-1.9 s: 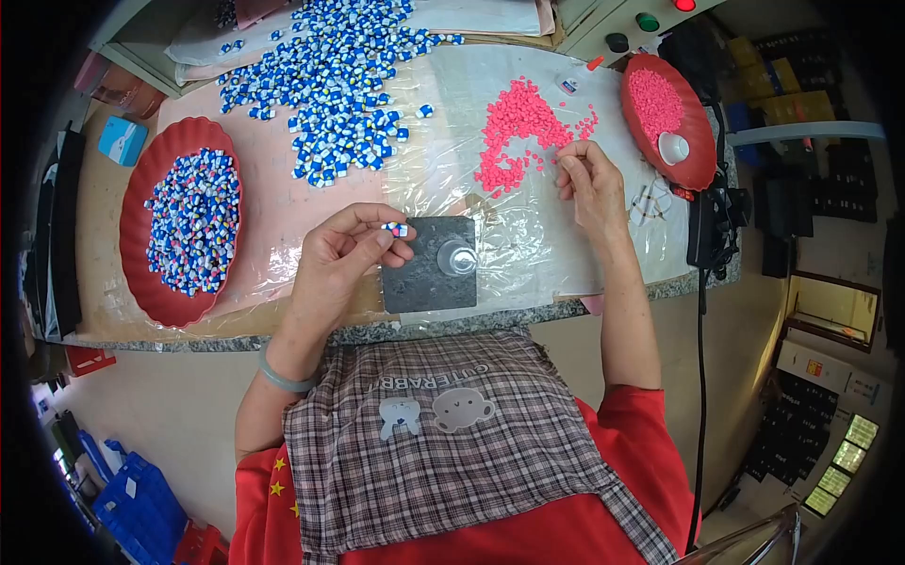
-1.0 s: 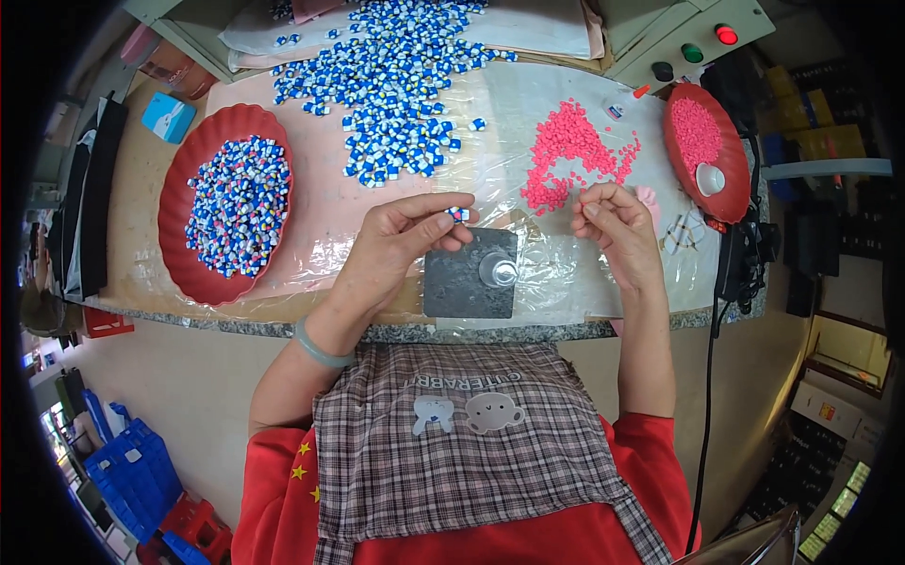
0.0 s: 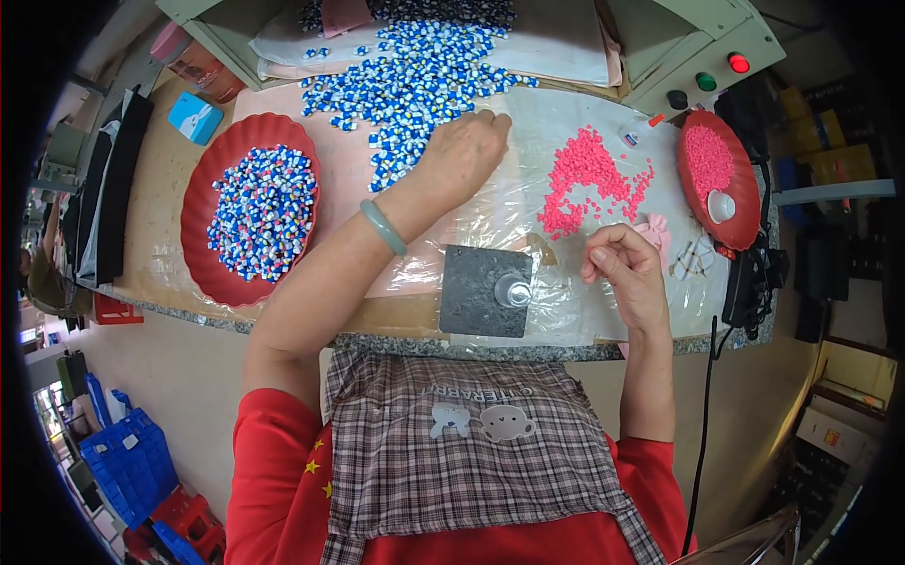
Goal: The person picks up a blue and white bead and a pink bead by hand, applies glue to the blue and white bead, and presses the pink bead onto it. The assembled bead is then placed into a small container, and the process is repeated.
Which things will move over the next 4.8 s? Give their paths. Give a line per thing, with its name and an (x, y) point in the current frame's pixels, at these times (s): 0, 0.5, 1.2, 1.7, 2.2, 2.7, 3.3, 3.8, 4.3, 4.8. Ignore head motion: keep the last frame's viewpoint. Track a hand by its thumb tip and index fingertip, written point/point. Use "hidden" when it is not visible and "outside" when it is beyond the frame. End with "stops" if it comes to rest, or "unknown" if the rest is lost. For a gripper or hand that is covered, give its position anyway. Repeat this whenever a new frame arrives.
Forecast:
blue and white bead: (461, 189) (459, 212) (457, 269) (479, 286) (487, 294) hidden hidden hidden hidden hidden
blue and white bead: (491, 178) (482, 211) (484, 273) (508, 293) (508, 298) (473, 263) hidden hidden hidden hidden
small pink bead: (588, 251) (560, 277) (531, 297) (528, 302) (517, 300) (473, 259) hidden hidden hidden hidden
left hand: (501, 145)/(495, 135) (482, 216)/(493, 212) (480, 276)/(492, 264) (497, 298)/(512, 283) (504, 303)/(516, 287) (460, 262)/(476, 253) (379, 202)/(386, 196) (420, 200)/(411, 189) (420, 201)/(416, 189) (429, 200)/(422, 182)
right hand: (594, 252)/(591, 244) (565, 278)/(560, 268) (536, 300)/(549, 278) (536, 302)/(557, 277) (520, 299)/(539, 279) (577, 257)/(583, 251) (585, 229)/(589, 225) (595, 237)/(596, 231) stops

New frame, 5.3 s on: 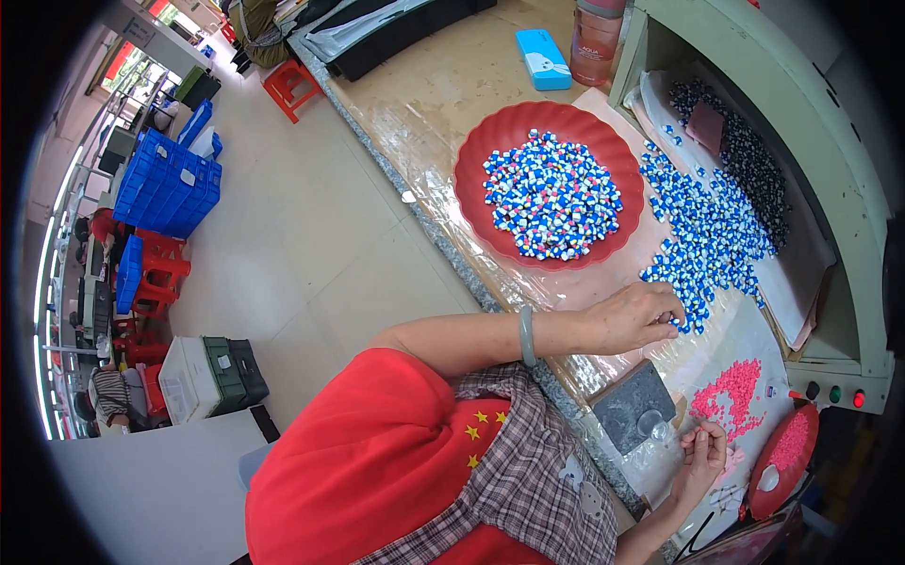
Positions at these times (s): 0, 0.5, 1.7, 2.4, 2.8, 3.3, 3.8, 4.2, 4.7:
blue and white bead: hidden (670, 346) (658, 380) (659, 422) (656, 426) (655, 429) (660, 393) (639, 354) hidden
small pink bead: hidden hidden (657, 441) (662, 441) (662, 433) (662, 413) (662, 392) hidden hidden
handful of assembled blue and white beads: hidden (650, 336) (641, 360) (646, 399) (644, 406) (647, 418) (645, 373) hidden hidden
left hand: (673, 335)/(675, 327) (670, 357)/(677, 350) (656, 377)/(662, 377) (653, 423)/(661, 415) (649, 427)/(658, 420) (648, 432)/(663, 425) (656, 389)/(665, 388) (653, 329)/(656, 346) (651, 307)/(658, 315)
right hand: (704, 429)/(704, 423) (700, 438)/(701, 433) (662, 443)/(675, 443) (668, 444)/(683, 445) (665, 437)/(683, 437) (659, 436)/(676, 437) (701, 438)/(708, 434) (714, 423)/(720, 420) (711, 426)/(710, 425)

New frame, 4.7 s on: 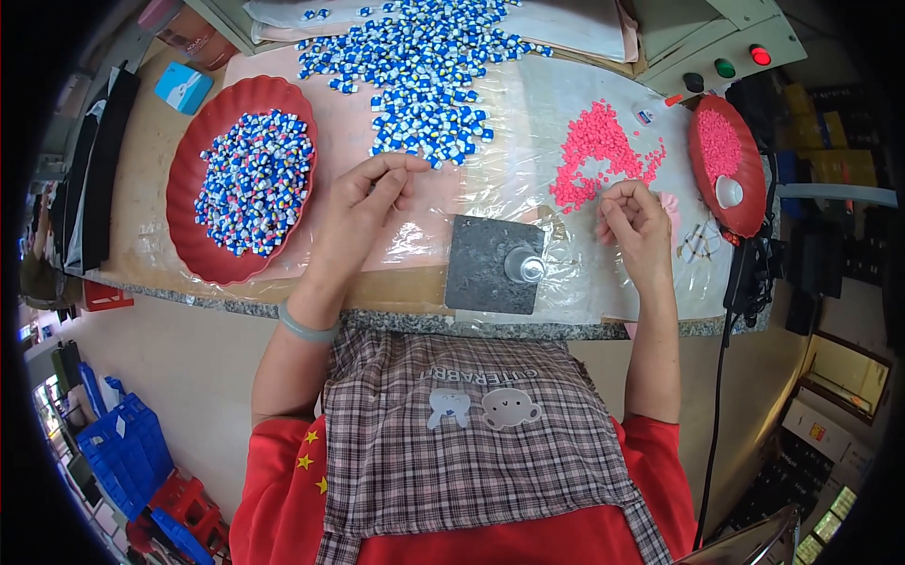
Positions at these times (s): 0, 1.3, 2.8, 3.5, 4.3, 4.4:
blue and white bead: hidden (449, 189) (492, 239) (523, 269) (492, 239) (483, 232)
small pink bead: hidden (571, 250) (545, 274) (536, 275) (495, 237) (486, 230)
handful of assembled blue and white beads: hidden (411, 186) (446, 239) (480, 269) (446, 240) (436, 235)
left hand: (402, 173)/(422, 169) (433, 177)/(451, 181) (485, 241)/(498, 226) (512, 278)/(526, 258) (489, 252)/(502, 237) (478, 242)/(494, 229)
right hand: (605, 203)/(603, 203) (579, 246)/(570, 240) (549, 274)/(562, 263) (545, 272)/(562, 262) (570, 245)/(577, 240) (587, 236)/(592, 230)

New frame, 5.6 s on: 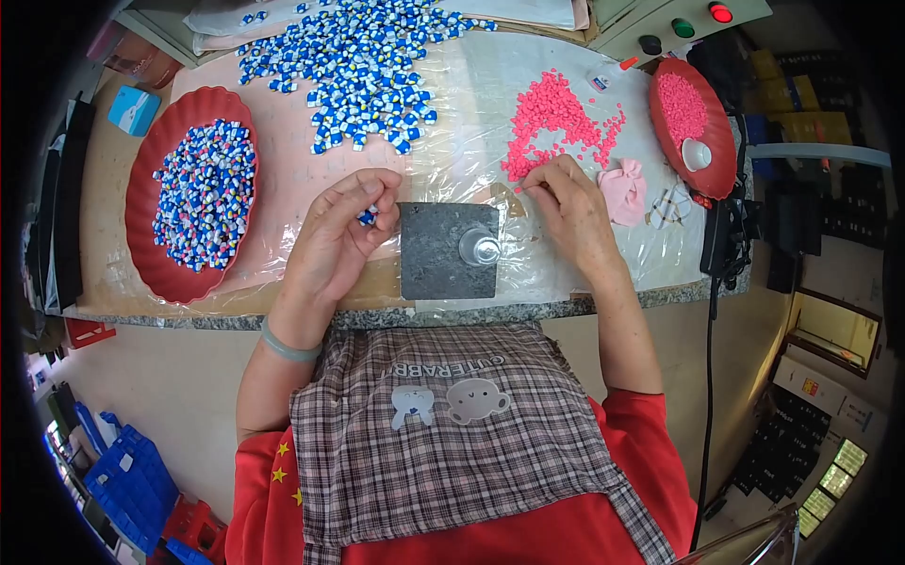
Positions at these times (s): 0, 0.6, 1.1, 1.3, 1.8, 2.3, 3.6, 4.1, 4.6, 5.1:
blue and white bead: (403, 147) (403, 147) (403, 147) (403, 147) (405, 146) (389, 170) (474, 248) (476, 252) (416, 204) hidden
small pink bead: hidden hidden hidden hidden (533, 216) (519, 244) (490, 255) (451, 229) (413, 204) hidden
handful of assembled blue and white beads: (368, 216) (346, 202) (332, 185) (333, 187) (347, 193) (362, 199) (419, 250) (432, 263) (383, 242) (361, 203)
left hand: (373, 186)/(394, 180) (351, 164)/(373, 159) (318, 150)/(340, 161) (328, 143)/(347, 164) (405, 157)/(400, 144) (383, 161)/(398, 160) (465, 257)/(469, 241) (471, 261)/(472, 244) (398, 198)/(422, 194) (368, 164)/(391, 171)
right hand: (537, 188)/(538, 182) (546, 194)/(547, 187) (544, 199)/(547, 192) (549, 201)/(552, 195) (540, 217)/(537, 208) (524, 243)/(523, 227) (499, 258)/(514, 232) (488, 254)/(504, 237) (557, 196)/(561, 191) (534, 191)/(537, 184)

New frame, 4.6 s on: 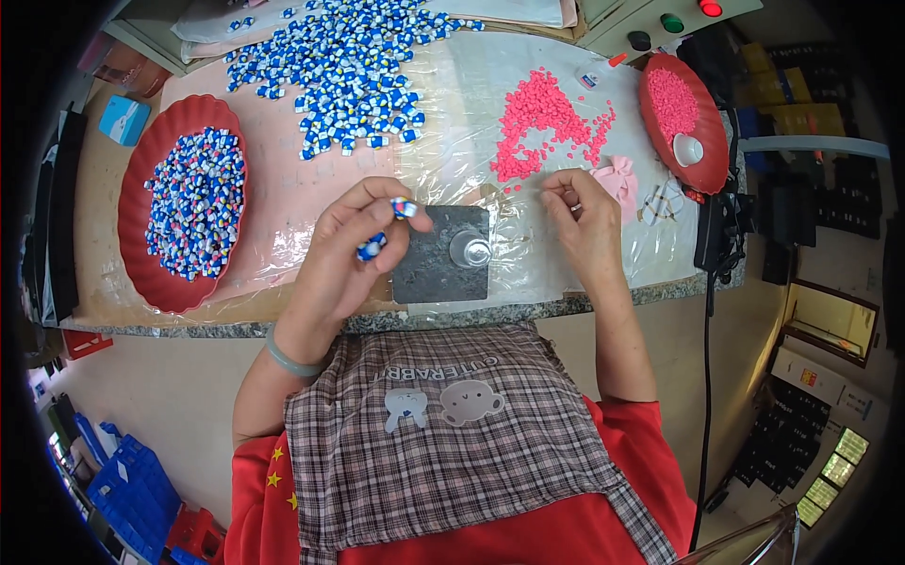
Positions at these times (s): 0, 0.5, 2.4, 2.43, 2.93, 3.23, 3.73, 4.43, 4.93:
blue and white bead: hidden hidden (399, 185) (400, 185) (400, 187) (405, 194) (416, 202) (418, 207) (423, 209)
small pink bead: hidden hidden hidden hidden hidden hidden (521, 214) (515, 225) (501, 247)
handful of assembled blue and white beads: (372, 247) (350, 208) (352, 196) (353, 196) (355, 198) (360, 203) (371, 211) stops
left hand: (385, 202)/(410, 197) (355, 169)/(378, 175) (392, 187)/(406, 178) (393, 188)/(407, 178) (394, 190)/(408, 179) (398, 196)/(410, 182) (412, 208)/(423, 191) (412, 212)/(424, 199) (413, 213)/(428, 199)
right hand: (546, 195)/(551, 189) (523, 190)/(526, 183) (544, 189)/(542, 182) (545, 190)/(541, 183) (534, 193)/(538, 186) (535, 196)/(537, 188) (527, 209)/(520, 204) (519, 224)/(523, 215) (511, 244)/(526, 233)

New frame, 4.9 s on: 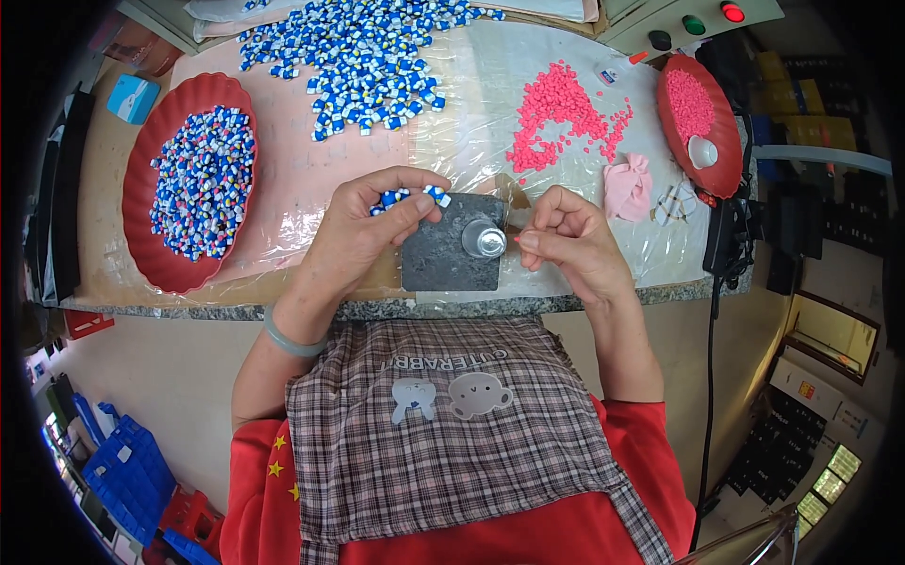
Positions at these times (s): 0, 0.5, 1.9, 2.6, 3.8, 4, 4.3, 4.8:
blue and white bead: (438, 196) (447, 207) (485, 244) (469, 230) hidden hidden hidden hidden
blue and white bead: hidden hidden hidden hidden (436, 99) (439, 106) (444, 117) (454, 139)
small pink bead: (516, 239) (505, 247) (494, 243) hidden hidden hidden hidden hidden
handful of assembled blue and white beads: (389, 201) (397, 210) (437, 264) (416, 219) hidden hidden hidden (405, 132)
left hand: (429, 199)/(444, 186) (440, 212)/(450, 199) (480, 254)/(489, 231) (460, 220)/(468, 216) (432, 111)/(438, 88) (429, 109)/(430, 108) (442, 98)/(435, 96) (444, 128)/(462, 136)
right hand: (526, 237)/(542, 226) (511, 246)/(533, 234) (497, 245)/(523, 232) (581, 181)/(549, 207) (539, 185)/(542, 179) (545, 187)/(541, 180) (553, 188)/(551, 183) (554, 196)/(557, 193)

